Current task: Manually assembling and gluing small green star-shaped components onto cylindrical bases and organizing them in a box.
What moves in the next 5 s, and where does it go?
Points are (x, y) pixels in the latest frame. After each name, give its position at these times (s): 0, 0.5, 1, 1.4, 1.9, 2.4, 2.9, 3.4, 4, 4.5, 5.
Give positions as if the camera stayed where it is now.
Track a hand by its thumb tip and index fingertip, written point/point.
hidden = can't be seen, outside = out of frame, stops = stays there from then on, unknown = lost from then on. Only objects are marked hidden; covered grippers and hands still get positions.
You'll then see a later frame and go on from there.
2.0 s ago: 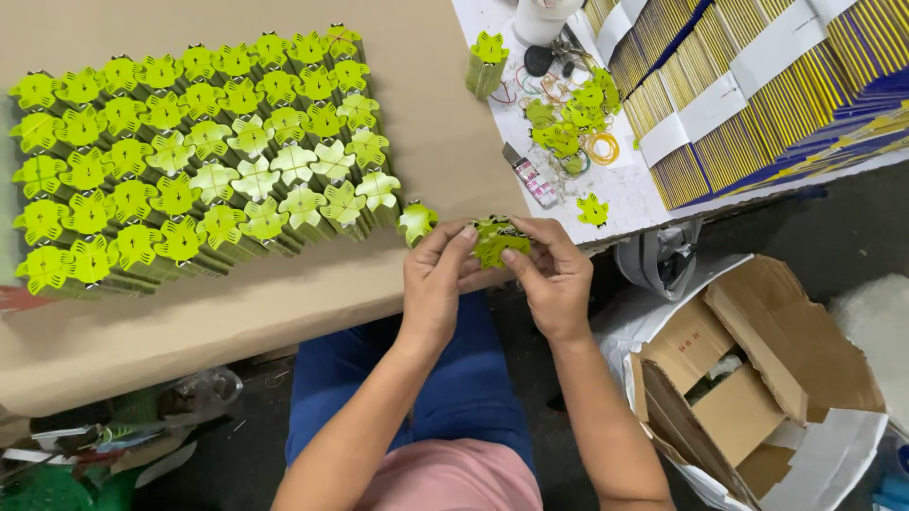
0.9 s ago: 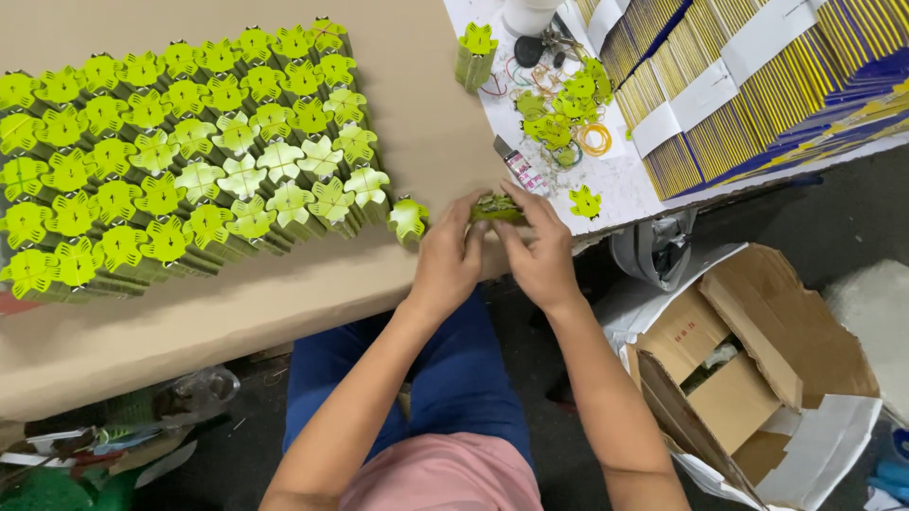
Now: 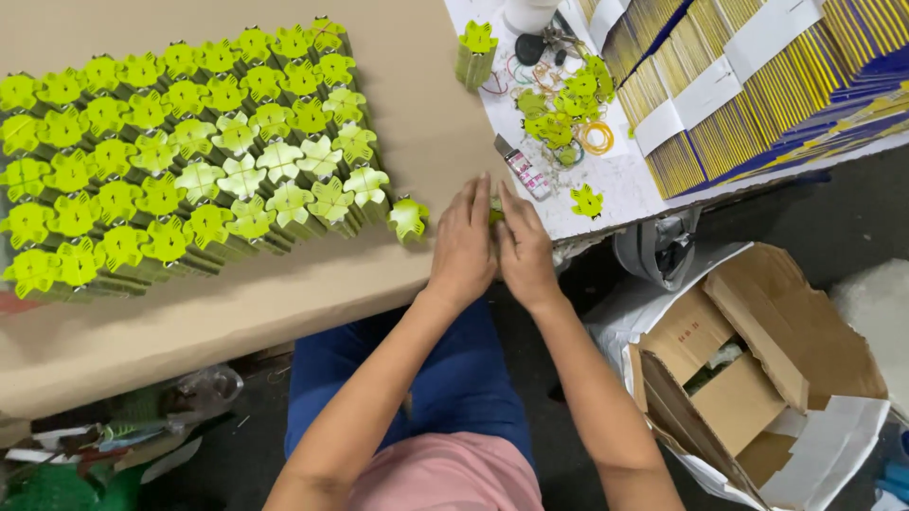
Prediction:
small stack of green star cutouts: (496, 217) (497, 235) (486, 259) (481, 270) (486, 284) (481, 287) (468, 299) (436, 317) (387, 287) (411, 207) (403, 205)
left hand: (490, 228)/(480, 176) (501, 257)/(483, 193) (496, 277)/(493, 217) (506, 290)/(500, 235) (485, 300)/(503, 242) (490, 313)/(493, 245) (483, 323)/(486, 268) (448, 337)/(446, 295) (399, 314)/(354, 248) (362, 278)/(368, 272) (379, 294)/(375, 277)
right hand: (502, 224)/(504, 182) (499, 246)/(511, 215) (517, 258)/(509, 234) (517, 261)/(504, 256) (518, 250)/(509, 258) (499, 293)/(480, 263) (486, 302)/(463, 274) (450, 329)/(439, 304) (419, 294)/(420, 276) (443, 201)/(444, 190) (418, 201)/(434, 172)

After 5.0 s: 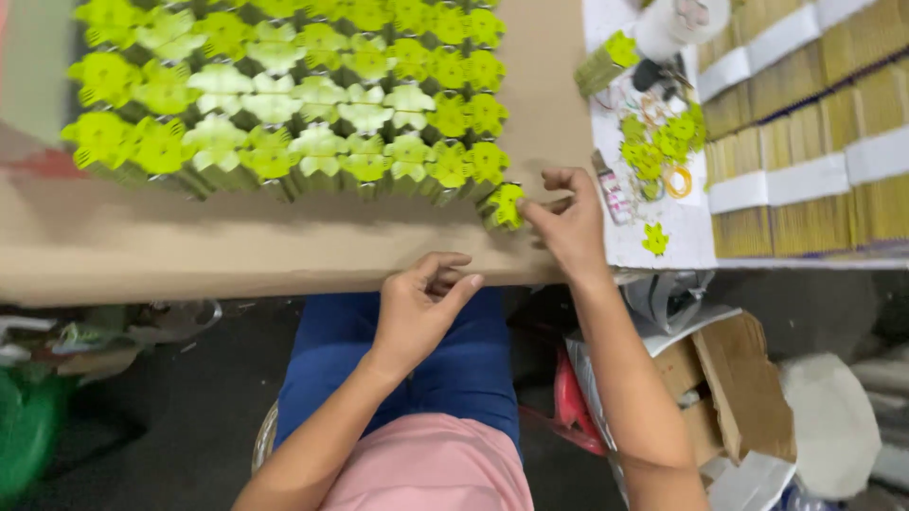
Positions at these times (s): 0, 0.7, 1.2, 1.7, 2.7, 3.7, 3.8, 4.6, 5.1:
brown cardboard box with flaps: (693, 403) (693, 403) (674, 402) (689, 410) (705, 432) (723, 425) stops
thick stack of green star cutouts: hidden hidden hidden hidden hidden (586, 419) (589, 427) (612, 441) (666, 426)
left hand: (475, 283)/(469, 264) (425, 354)/(427, 334) (435, 355)/(435, 332) (477, 367)/(475, 346) (567, 388)/(572, 376) (500, 382)/(501, 368) (502, 379)/(502, 366) (499, 376)/(498, 362) (509, 370)/(510, 354)
right hand: (522, 202)/(543, 179) (659, 376)/(661, 374) (639, 386)/(635, 391) (621, 370)/(617, 358) (625, 482)/(661, 483) (592, 436)/(602, 428) (595, 442)/(604, 434) (624, 447)/(617, 430) (645, 438)/(681, 417)

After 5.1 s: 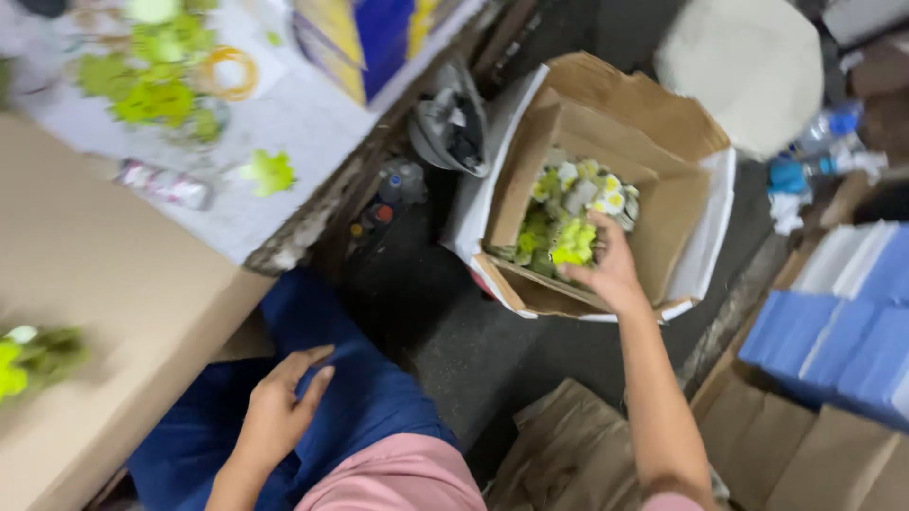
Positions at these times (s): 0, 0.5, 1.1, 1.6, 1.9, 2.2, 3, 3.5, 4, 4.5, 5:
thick stack of green star cutouts: (571, 241) (247, 197) (289, 172) (226, 177) (216, 199) (228, 184) (215, 198) (191, 199) (189, 195) (192, 187) (188, 187)
left hand: (328, 369)/(326, 347) (254, 275)/(148, 206) (302, 232)/(223, 173) (256, 243)/(156, 180) (247, 241)/(133, 175) (264, 230)/(172, 158) (183, 254)/(145, 219) (153, 259)/(129, 252) (154, 235)/(174, 238) (153, 241)/(158, 225) (169, 221)/(186, 228)
right hand: (558, 271)/(582, 218) (283, 242)/(217, 135) (321, 217)/(279, 123) (255, 227)/(185, 120) (260, 239)/(210, 145) (274, 227)/(217, 140) (236, 223)/(241, 118) (215, 239)/(228, 119) (176, 244)/(185, 135) (192, 230)/(204, 123) (174, 239)/(173, 128)

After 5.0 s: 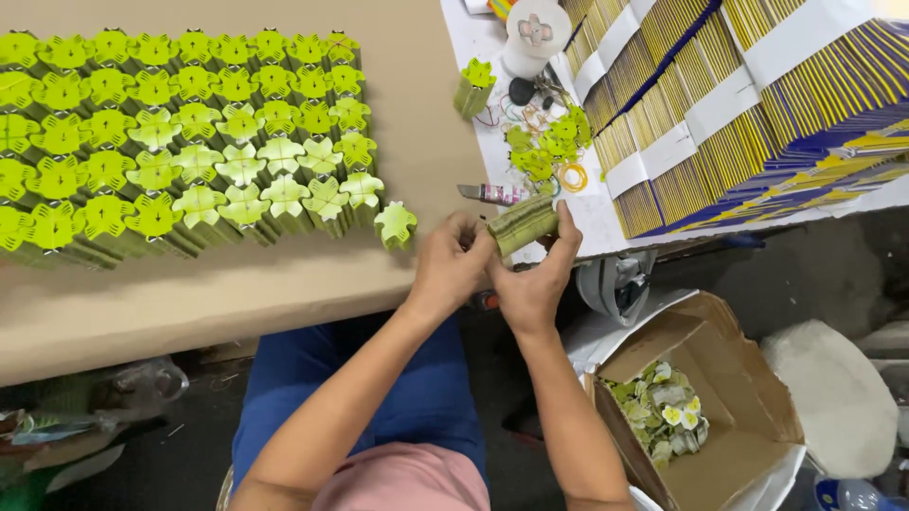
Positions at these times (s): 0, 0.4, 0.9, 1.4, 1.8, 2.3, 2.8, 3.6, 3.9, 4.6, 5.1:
thick stack of green star cutouts: (521, 226) (514, 230) (512, 244) (511, 246) (510, 268) (520, 242) (530, 231) (504, 258) (560, 288) (614, 273) (581, 276)
left hand: (487, 234)/(482, 241) (469, 220)/(475, 223) (506, 192)/(521, 143) (490, 213)/(524, 187) (495, 229)/(480, 224) (509, 241)/(476, 223) (507, 241)/(498, 233) (483, 223)/(483, 221) (468, 192)/(471, 201) (527, 204)/(523, 192) (547, 259)/(550, 250)
right hand: (485, 244)/(562, 202) (482, 254)/(549, 198) (495, 282)/(546, 202) (502, 284)/(523, 211) (534, 299)/(513, 237) (531, 255)/(529, 209) (518, 247)/(559, 211) (494, 284)/(535, 230) (569, 323)/(580, 247) (643, 305)/(629, 256) (611, 308)/(609, 247)

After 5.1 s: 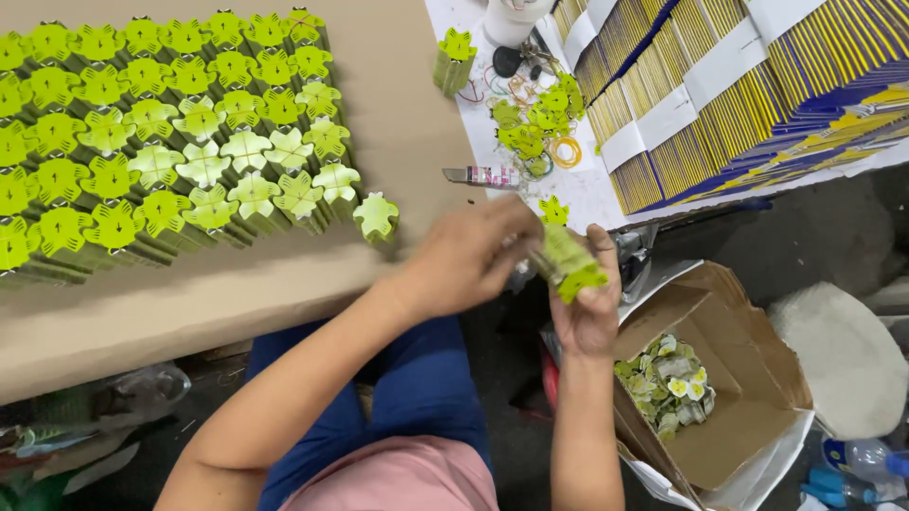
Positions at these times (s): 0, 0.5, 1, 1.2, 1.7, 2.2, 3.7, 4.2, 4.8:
thick stack of green star cutouts: (565, 260) (601, 249) (557, 223) (513, 205) (616, 190) (585, 274) (380, 295) (374, 298) (465, 268)
left hand: (525, 248)/(527, 237) (533, 93)/(548, 75) (478, 143)/(478, 117) (498, 212)/(485, 139) (450, 231)/(424, 165) (489, 305)/(441, 230) (401, 328)/(358, 267) (398, 329)/(351, 266) (481, 304)/(440, 229)
right hand: (597, 293)/(594, 226) (639, 274)/(627, 230) (579, 243)/(575, 204) (520, 230)/(546, 175) (604, 228)/(660, 174) (604, 310)/(611, 235) (433, 303)/(437, 246) (520, 180)/(496, 190) (591, 213)/(562, 217)

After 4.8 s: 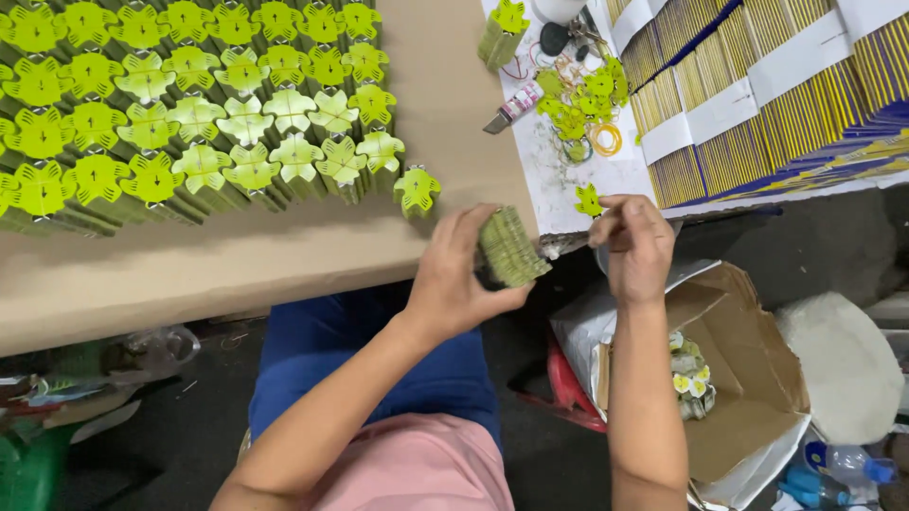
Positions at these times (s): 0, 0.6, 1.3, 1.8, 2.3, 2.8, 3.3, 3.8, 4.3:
thick stack of green star cutouts: (511, 247) (529, 189) (525, 194) (517, 194) (515, 187) (515, 186) (514, 181) stops
short stack of green star cutouts: hidden hidden hidden hidden (526, 216) (525, 219) (526, 223) (608, 144) (508, 139)
left hand: (523, 285)/(491, 205) (539, 225)/(507, 154) (526, 229)/(509, 160) (518, 212)/(509, 167) (508, 194)/(504, 165) (507, 194)/(504, 167) (508, 192)/(501, 162) stops
right hand: (639, 202)/(606, 203) (539, 224)/(546, 181) (545, 232)/(538, 189) (536, 231)/(536, 197) (537, 236)/(537, 206) (536, 242)/(536, 199) (538, 246)/(536, 212) (612, 157)/(621, 139) (540, 149)/(555, 122)

